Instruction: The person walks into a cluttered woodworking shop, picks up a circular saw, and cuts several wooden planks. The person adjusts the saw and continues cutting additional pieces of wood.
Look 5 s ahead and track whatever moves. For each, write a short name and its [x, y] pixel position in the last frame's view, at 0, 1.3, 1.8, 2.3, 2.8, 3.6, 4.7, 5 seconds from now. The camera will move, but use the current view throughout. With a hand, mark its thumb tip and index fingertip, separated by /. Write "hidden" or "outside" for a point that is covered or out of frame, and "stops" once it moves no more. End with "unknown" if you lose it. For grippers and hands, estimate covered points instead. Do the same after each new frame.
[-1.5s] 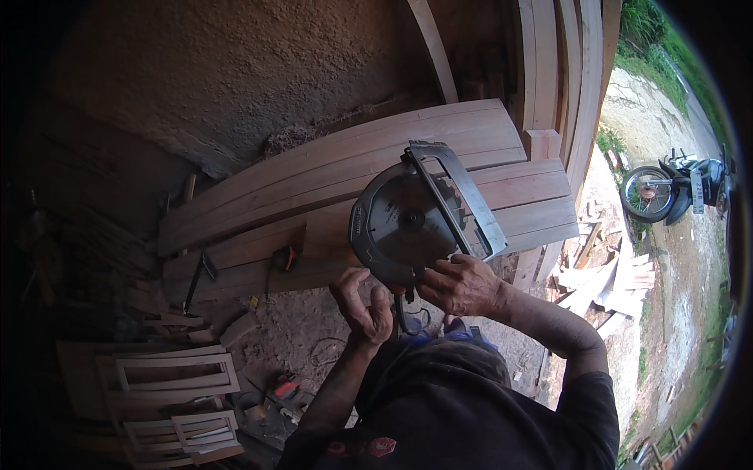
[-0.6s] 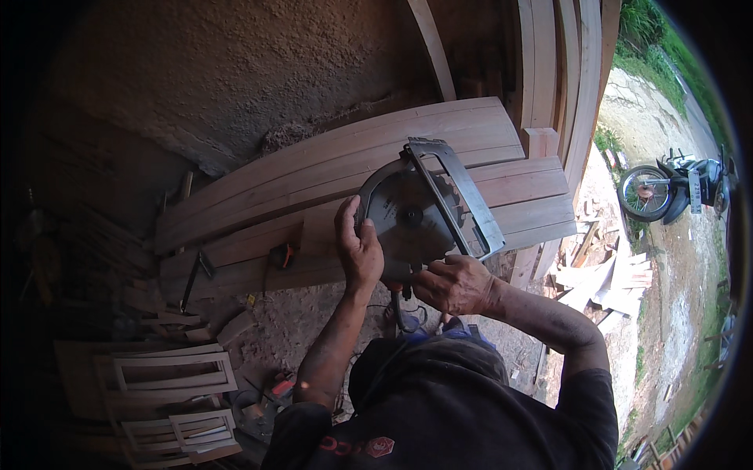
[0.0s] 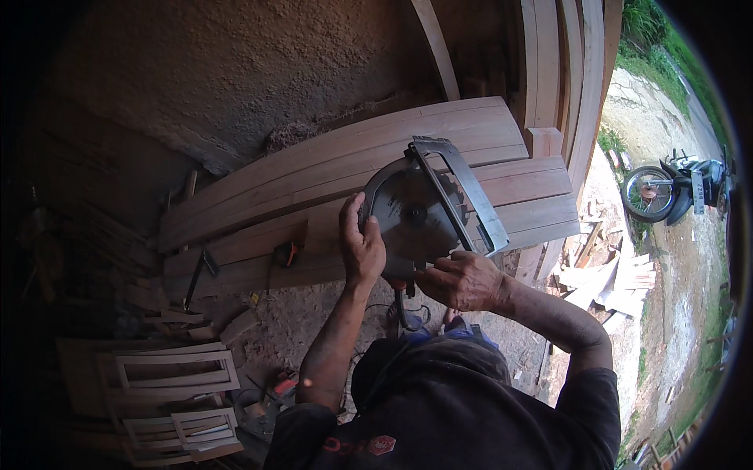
left hand: [369, 217]/[362, 195] [371, 218]/[363, 196] [370, 218]/[363, 195] [362, 216]/[357, 193] [360, 215]/[354, 193] [371, 193]/[379, 183] [382, 211]/[384, 199] [388, 211]/[388, 197]
right hand: [434, 289]/[424, 282] [432, 287]/[427, 283] [431, 287]/[429, 281] [421, 286]/[422, 281] [418, 286]/[417, 280] [438, 285]/[432, 280] [451, 287]/[461, 285] [483, 281]/[464, 283]

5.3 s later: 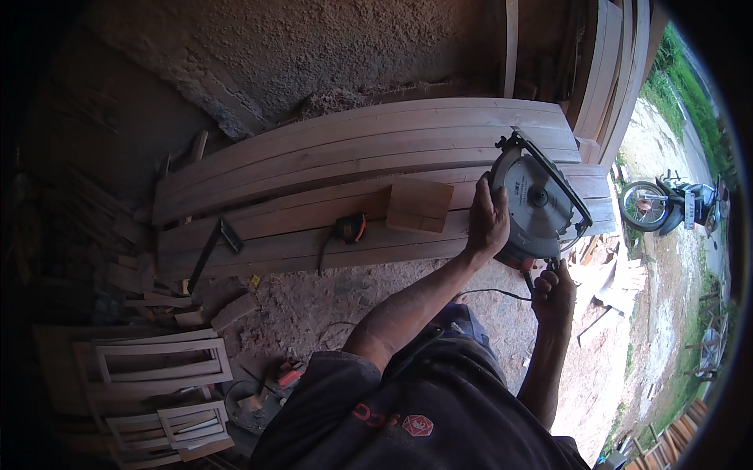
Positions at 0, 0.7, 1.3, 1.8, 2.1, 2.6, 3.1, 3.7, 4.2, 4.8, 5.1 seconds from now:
circular saw: [537, 202] [536, 200] [538, 205] [563, 248] [533, 273] [525, 277] [534, 215] [515, 198] [508, 202] stops
left hand: [502, 188]/[494, 175] [498, 191]/[491, 175] [517, 182]/[513, 167] [444, 170]/[441, 149] [453, 215]/[456, 198] [427, 263]/[425, 213] [488, 245]/[481, 222] [489, 236]/[482, 215] [485, 250]/[487, 231] [450, 273]/[456, 259] [451, 197]/[447, 188]
right hand: [564, 260]/[556, 264] [492, 292]/[504, 269] [495, 257]/[493, 239] [559, 297]/[568, 269] [516, 323]/[537, 301] [507, 321]/[537, 292] [488, 270]/[484, 246] [485, 255]/[472, 238] [477, 255]/[474, 237] [468, 257]/[467, 243] [463, 262]/[468, 244]

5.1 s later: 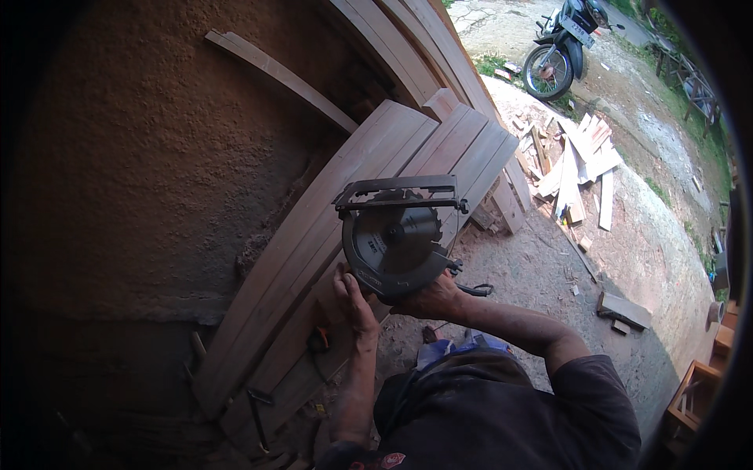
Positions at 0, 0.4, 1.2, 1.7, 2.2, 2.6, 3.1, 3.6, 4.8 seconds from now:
circular saw: [397, 239] [398, 238] [399, 239] [400, 238] [402, 237] [405, 231] [422, 222] [420, 205] [381, 320]
small wooden block: [329, 296] [329, 296] [329, 296] [329, 296] [329, 296] [329, 296] [347, 290] [336, 282] [338, 289]
left hand: [349, 275]/[349, 265] [358, 254]/[344, 245] [357, 254]/[344, 245] [358, 254]/[346, 244] [361, 253]/[347, 241] [369, 249]/[351, 238] [359, 311]/[344, 277] [350, 299]/[336, 258] [367, 315]/[356, 291]
right hand: [399, 310]/[390, 295] [451, 300]/[458, 287] [457, 280]/[460, 266] [468, 199]/[470, 222] [469, 194]/[472, 216] [449, 314]/[435, 303] [435, 283]/[422, 272] [436, 234]/[415, 198] [407, 316]/[403, 310]

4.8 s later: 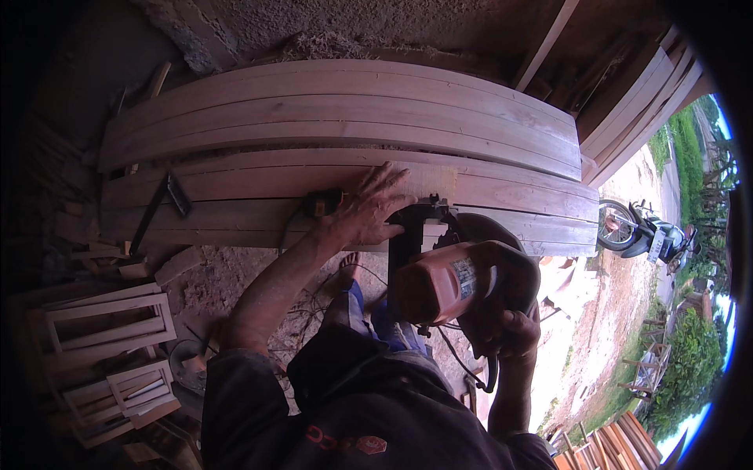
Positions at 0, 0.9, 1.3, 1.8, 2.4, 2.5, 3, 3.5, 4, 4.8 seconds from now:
circular saw: [465, 280] [468, 268] [468, 271] [469, 271] [468, 257] [467, 253] [469, 244] [467, 249] [467, 292] [535, 324]
small wooden block: [421, 188] [424, 187] [425, 183] [425, 180] [424, 172] [423, 170] [426, 169] [425, 172] [424, 188] [419, 167]
left hand: [397, 231]/[412, 200] [399, 227]/[412, 203] [400, 223]/[413, 198] [400, 220]/[412, 194] [400, 208]/[411, 185] [401, 206]/[411, 184] [401, 200]/[412, 176] [403, 208]/[413, 185] [397, 239]/[419, 195] [406, 169]/[419, 146]
right hand: [512, 313]/[492, 293] [566, 269]/[489, 256] [557, 273]/[494, 257] [561, 272]/[498, 265] [565, 257]/[500, 250] [563, 250]/[501, 243] [563, 239]/[503, 228] [561, 245]/[493, 235] [551, 314]/[493, 294] [544, 387]/[531, 350]

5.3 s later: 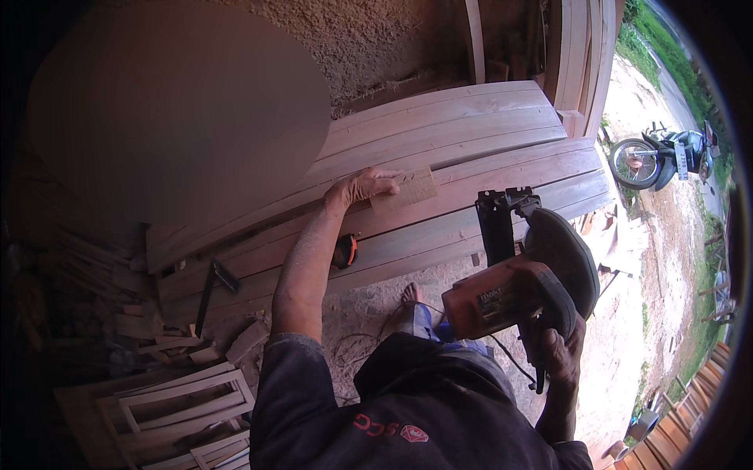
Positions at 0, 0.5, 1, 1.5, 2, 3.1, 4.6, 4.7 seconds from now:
circular saw: [527, 280] [526, 268] [542, 277] [560, 300] [586, 343] [521, 303] [160, 280] [158, 279]
small wooden block: [404, 189] [402, 189] [401, 190] [403, 200] [458, 257] hidden hidden hidden
left hand: [394, 191]/[401, 173] [394, 189]/[401, 173] [392, 191]/[399, 173] [395, 218]/[392, 177] [448, 279]/[449, 232] [383, 332]/[377, 320] unknown
right hand: [550, 332]/[537, 305] [549, 323]/[537, 293] [560, 328]/[550, 298] [558, 343]/[553, 318] [578, 368]/[575, 355] [544, 316]/[543, 287] [154, 282]/[161, 264] [153, 281]/[163, 273]

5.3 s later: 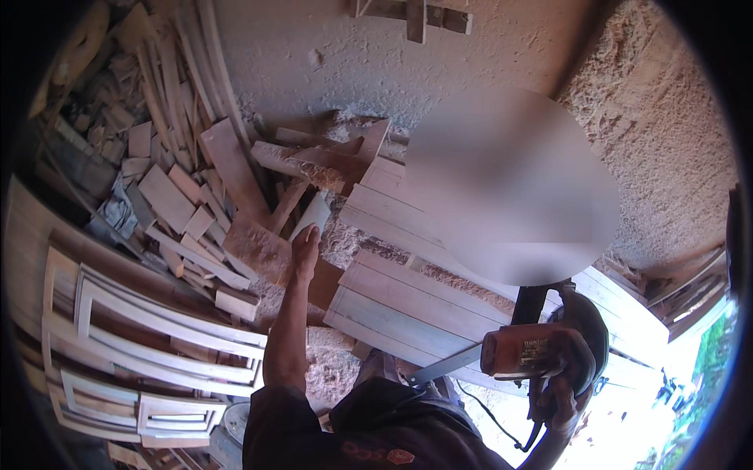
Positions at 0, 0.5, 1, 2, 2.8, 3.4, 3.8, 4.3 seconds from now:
circular saw: [551, 347] [550, 351] [550, 341] [522, 360] [491, 389] [501, 388] [514, 398] [504, 390]
wide bundle of long pale planks: [471, 264] [486, 259] [497, 241] [536, 238] stops
pair of long greyish planks: [465, 358] [465, 358] [465, 358] [465, 358] [429, 347] [531, 378] [549, 379] [569, 391]
left hand: [315, 229]/[317, 227] [350, 209]/[345, 210] [373, 181]/[362, 175] [330, 263]/[332, 259] [342, 299]/[340, 301] [338, 299]/[330, 291] [366, 311]/[352, 301] [389, 327]/[386, 319]
right hand: [566, 378]/[564, 357] [562, 389]/[567, 361] [563, 379]/[570, 344] [535, 400]/[547, 362] [505, 434]/[520, 382] [477, 428]/[490, 402] [494, 431]/[505, 411] [509, 433]/[512, 403]

